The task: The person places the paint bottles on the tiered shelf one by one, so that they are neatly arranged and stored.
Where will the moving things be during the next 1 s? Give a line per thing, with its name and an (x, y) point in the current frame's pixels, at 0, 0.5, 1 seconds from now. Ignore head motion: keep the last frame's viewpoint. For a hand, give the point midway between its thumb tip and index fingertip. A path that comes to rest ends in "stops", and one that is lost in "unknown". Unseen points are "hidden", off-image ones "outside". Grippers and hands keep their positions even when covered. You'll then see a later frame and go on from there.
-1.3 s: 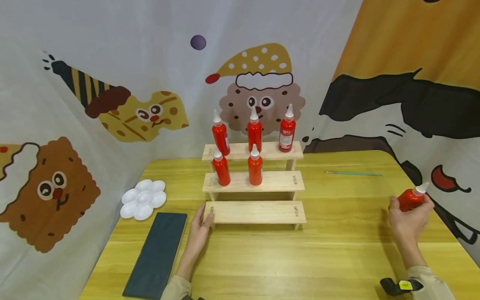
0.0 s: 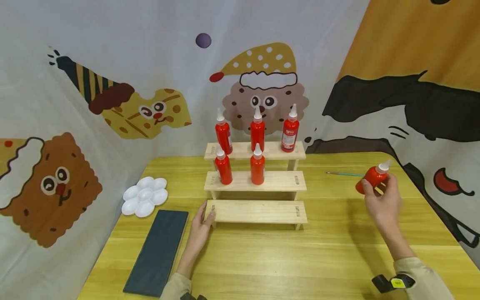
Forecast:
red paint bottle with white nozzle: (373, 179) (337, 168) (302, 167)
right hand: (376, 175) (337, 166) (300, 165)

